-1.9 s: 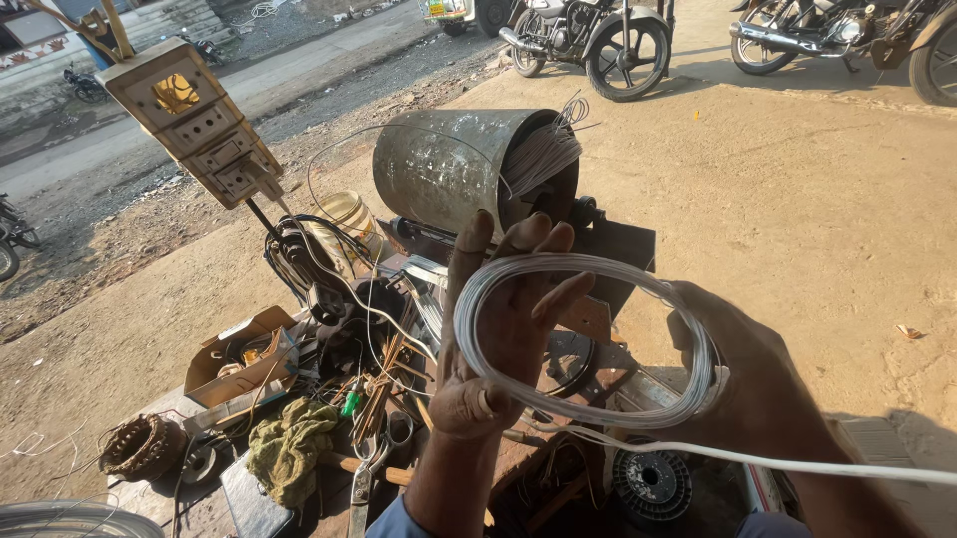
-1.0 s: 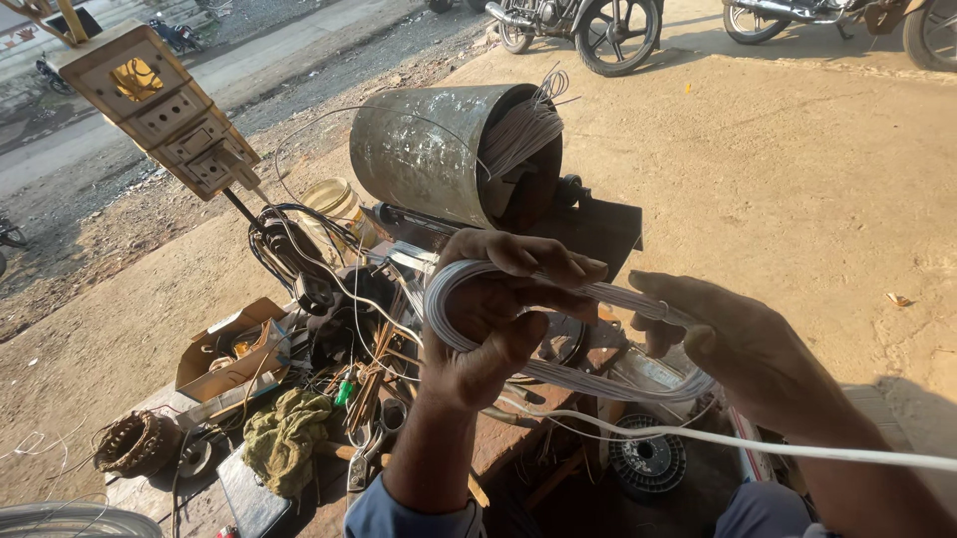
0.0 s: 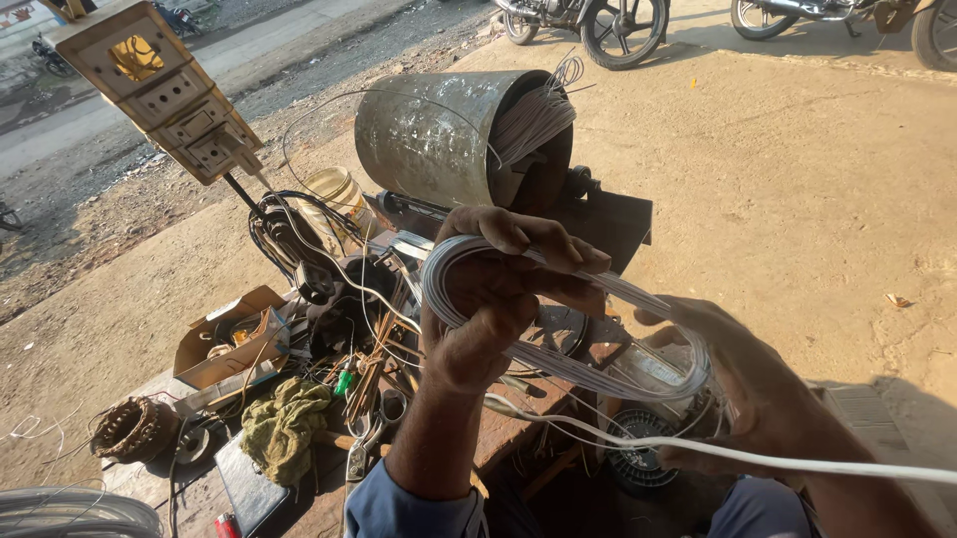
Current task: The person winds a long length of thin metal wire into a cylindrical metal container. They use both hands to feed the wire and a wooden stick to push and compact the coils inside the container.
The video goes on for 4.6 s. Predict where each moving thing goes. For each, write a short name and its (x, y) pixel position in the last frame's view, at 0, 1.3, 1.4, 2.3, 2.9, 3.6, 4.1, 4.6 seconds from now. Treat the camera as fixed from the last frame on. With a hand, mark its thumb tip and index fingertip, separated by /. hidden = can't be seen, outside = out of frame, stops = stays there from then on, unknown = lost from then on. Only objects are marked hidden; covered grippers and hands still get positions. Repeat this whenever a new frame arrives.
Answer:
oval coil of thin silver wire: (565, 318) (631, 329) (635, 334) (663, 349) (622, 293) (551, 322) (545, 304) (548, 292)
grey-green metal cylinder: (462, 142) (462, 142) (462, 142) (462, 142) (476, 156) (484, 145) (487, 143) (482, 136)
rusty metal swivel stand: (546, 221) (546, 221) (546, 221) (546, 221) (501, 279) (516, 288) (524, 283) (524, 281)
tied loop of white wire: (411, 266) (411, 266) (411, 266) (411, 266) (427, 291) (418, 226) (424, 222) (425, 218)
left hand: (511, 298)/(516, 236) (623, 313)/(618, 278) (636, 315)/(625, 291) (552, 259)/(597, 229) (543, 340)/(564, 313) (497, 276)/(476, 238) (481, 259)/(470, 247) (488, 256)/(465, 241)
right hand: (662, 451)/(667, 305) (642, 400)/(696, 275) (657, 396)/(690, 280) (668, 302)/(680, 285) (617, 241)/(620, 228) (563, 288)/(555, 259) (540, 258)/(549, 228) (573, 234)/(567, 226)

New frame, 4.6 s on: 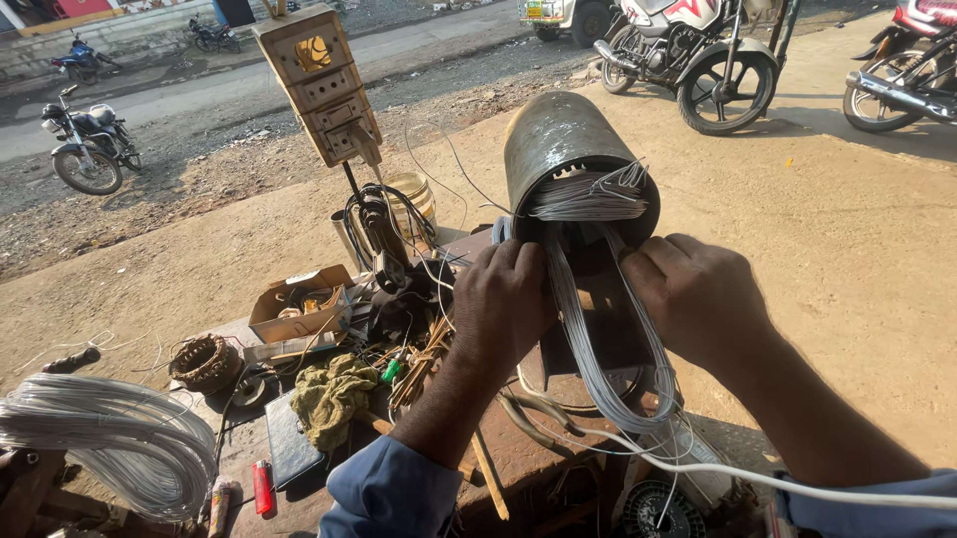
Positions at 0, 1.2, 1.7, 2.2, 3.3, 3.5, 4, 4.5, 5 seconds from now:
oval coil of thin silver wire: (606, 326) (593, 323) (591, 326) (589, 329) (598, 306) (597, 304) (597, 294) (599, 299) (603, 279)
left hand: (553, 279)/(536, 261) (546, 281)/(538, 243) (538, 264)/(533, 247) (535, 272)/(538, 247) (540, 256)/(532, 245) (553, 268)/(536, 253) (538, 258)/(534, 245) (551, 280)/(544, 253) (552, 287)/(555, 230)
right hand: (642, 275)/(638, 266) (610, 281)/(612, 259) (614, 266)/(628, 255) (618, 268)/(617, 254) (638, 260)/(635, 253) (614, 281)/(639, 262) (638, 264)/(637, 254) (645, 274)/(634, 251) (659, 270)/(634, 246)

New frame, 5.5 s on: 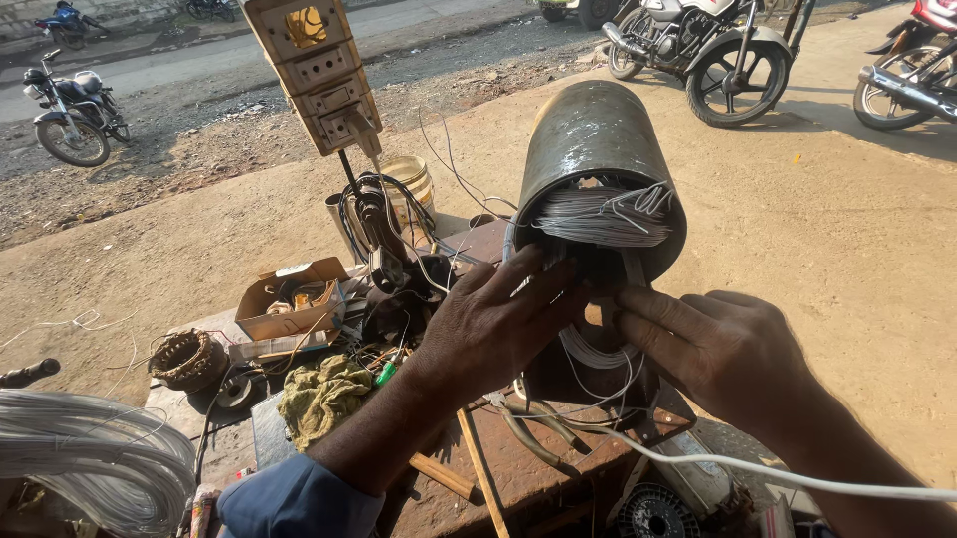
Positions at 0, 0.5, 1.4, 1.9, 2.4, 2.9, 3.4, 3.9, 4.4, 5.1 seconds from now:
oval coil of thin silver wire: (601, 329) (596, 306) (605, 285) (603, 277) (601, 278) (602, 258) (616, 252) stops
grey-green metal cylinder: (598, 179) (598, 179) (598, 179) (598, 179) (598, 179) (613, 179) (618, 177) (599, 192) (611, 177) (599, 180)
rusty metal swivel stand: (586, 344) (586, 344) (586, 344) (586, 344) (586, 344) (586, 344) (646, 319) (632, 268) (637, 251) (605, 341)
tied loop of white wire: hidden hidden hidden hidden hidden hidden (545, 312) (575, 330) (585, 331) (670, 394)
left hand: (553, 329)/(584, 289) (556, 301)/(571, 268) (590, 320)/(601, 273) (587, 315)/(587, 264) (585, 299)/(584, 265) (574, 306)/(580, 284) (498, 285)/(496, 273) (451, 234)/(424, 197) (468, 255)/(460, 247) (638, 343)/(622, 312)
right hand: (637, 341)/(623, 321) (636, 330)/(621, 295) (634, 305)/(618, 270) (622, 297)/(611, 263) (638, 287)/(626, 271) (639, 355)/(682, 278) (721, 330)/(784, 292) (811, 342)/(833, 330) (777, 434)/(777, 424) (635, 323)/(643, 259)

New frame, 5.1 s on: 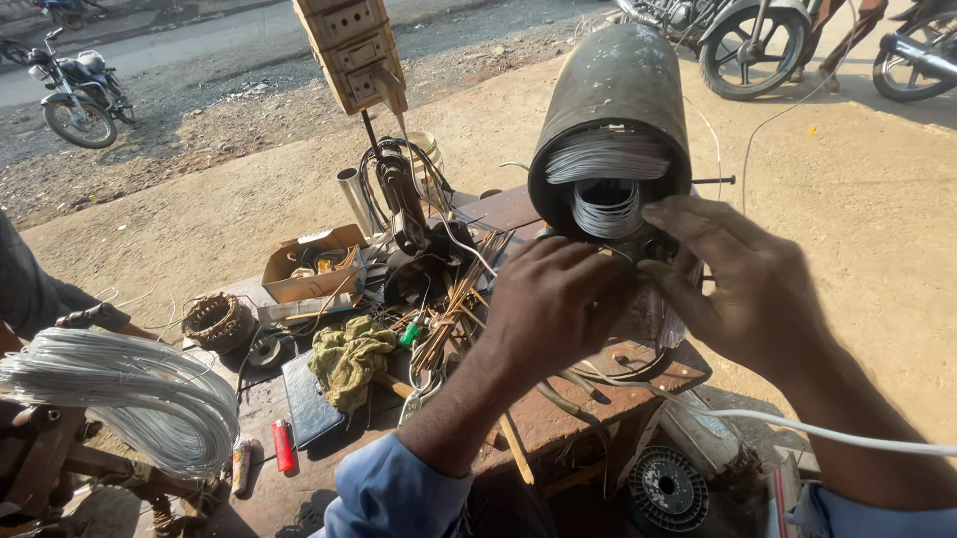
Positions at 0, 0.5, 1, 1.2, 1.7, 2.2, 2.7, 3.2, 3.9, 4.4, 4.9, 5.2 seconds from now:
oval coil of thin silver wire: (607, 212) (604, 232) (600, 221) stops
long flat wooden stick: (508, 433) (508, 433) (508, 433) (508, 433) (490, 394) (525, 431) (575, 216) (746, 256) (749, 245) (737, 263) (747, 241) (739, 229)
tied loop of white wire: (676, 317) (654, 308) stops
left hand: (647, 292)/(632, 265) (604, 254)/(590, 230) (483, 245)/(482, 242) (439, 320)/(432, 322) (522, 403)/(500, 391) (542, 441)/(525, 428) (520, 411)/(511, 415) (589, 314)/(580, 304) (584, 202)/(520, 146) (563, 192)/(519, 144) (571, 209)/(535, 161) (568, 208)/(534, 156)
right hand: (644, 274)/(653, 214) (621, 261)/(610, 227) (607, 258)/(616, 222) (616, 254)/(628, 219) (623, 255)/(645, 216) (680, 253)/(699, 240) (628, 283)/(616, 236) (767, 230)/(724, 244) (744, 216)/(713, 209) (784, 268)/(725, 268) (944, 358)/(814, 293) (864, 267)/(763, 261)

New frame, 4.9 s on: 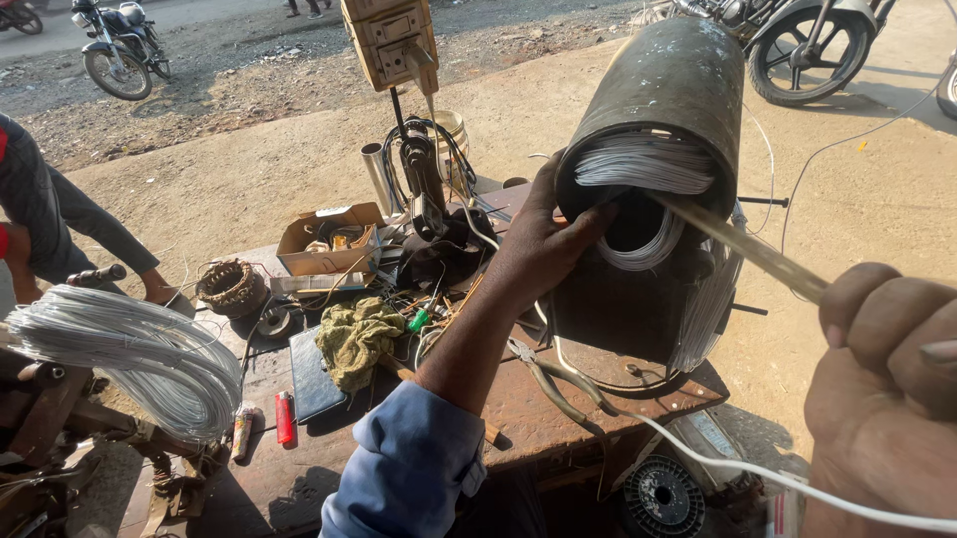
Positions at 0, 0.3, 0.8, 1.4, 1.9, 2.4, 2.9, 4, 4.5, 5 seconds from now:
oval coil of thin silver wire: (640, 239) (640, 239) (640, 239) (699, 237) (685, 230) (670, 226) (655, 221) stops
grey-green metal cylinder: (652, 131) (654, 132) (651, 128) (674, 121) (678, 117) (674, 110) (671, 131) stops
rusty metal swivel stand: (631, 302) (631, 302) (631, 302) (701, 297) (685, 291) (683, 290) (673, 303) stops
long flat wooden stick: (815, 288) (807, 274) (838, 327) (864, 217) (852, 248) (832, 262) (816, 274) (820, 241) (810, 270) (840, 265)
left hand: (604, 213)/(571, 156) (600, 211)/(570, 152) (593, 201)/(576, 147) (675, 209)/(603, 140) (643, 187)/(615, 92) (668, 129)/(712, 51) (670, 301)/(646, 247) (652, 304)/(676, 248) (664, 295)/(668, 238) (656, 295)/(662, 233)
right hand: outside/(874, 344) (938, 324)/(816, 300) (890, 322)/(798, 302) outside/(907, 198) (885, 293)/(829, 256) (855, 146)/(788, 176) outside/(842, 274) (910, 218)/(830, 226) (808, 226)/(764, 239) (878, 229)/(820, 232)

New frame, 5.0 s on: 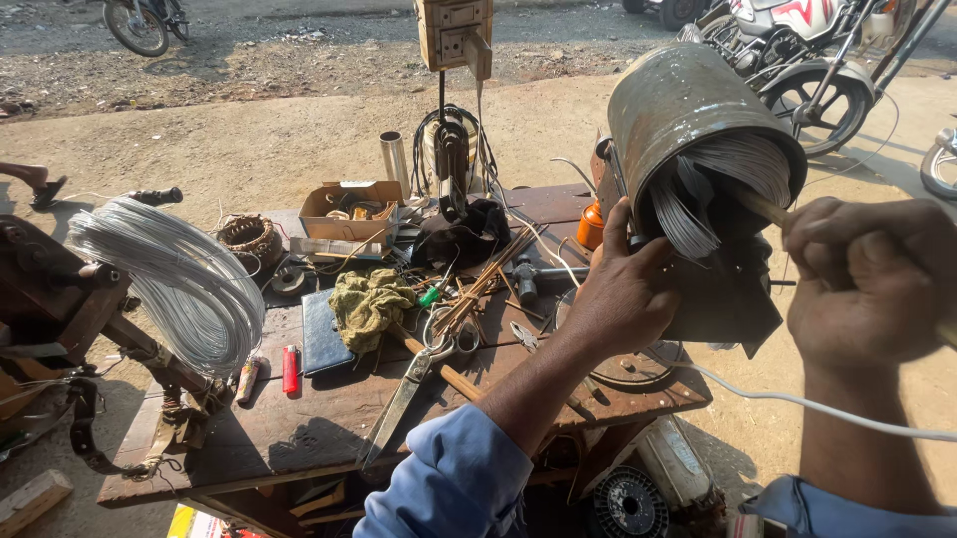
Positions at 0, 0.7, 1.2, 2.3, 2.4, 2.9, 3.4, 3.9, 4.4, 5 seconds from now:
oval coil of thin silver wire: (685, 215) (685, 215) (685, 215) (685, 215) (685, 215) (685, 215) (687, 236) (672, 228) (677, 220) (655, 221)
long flat wooden stick: (845, 262) (846, 304) (837, 303) (829, 456) (671, 427) (603, 354) stops
left hand: (665, 294)/(677, 239) (694, 311)/(682, 251) (676, 317)/(666, 254) (502, 320)/(495, 275) (481, 336)/(471, 296) (545, 287)/(541, 243) (660, 269)/(693, 231) (629, 248)/(648, 224) (683, 261)/(687, 186) (645, 245)/(670, 187)
right hand: (876, 243)/(825, 243) (860, 287)/(812, 280) (776, 229)/(747, 233) (790, 468)/(792, 467) (701, 476)/(710, 468) (605, 410)/(608, 394) (670, 281)/(687, 242) (664, 264)/(674, 252) (657, 248)/(668, 237) (658, 240)/(661, 233)

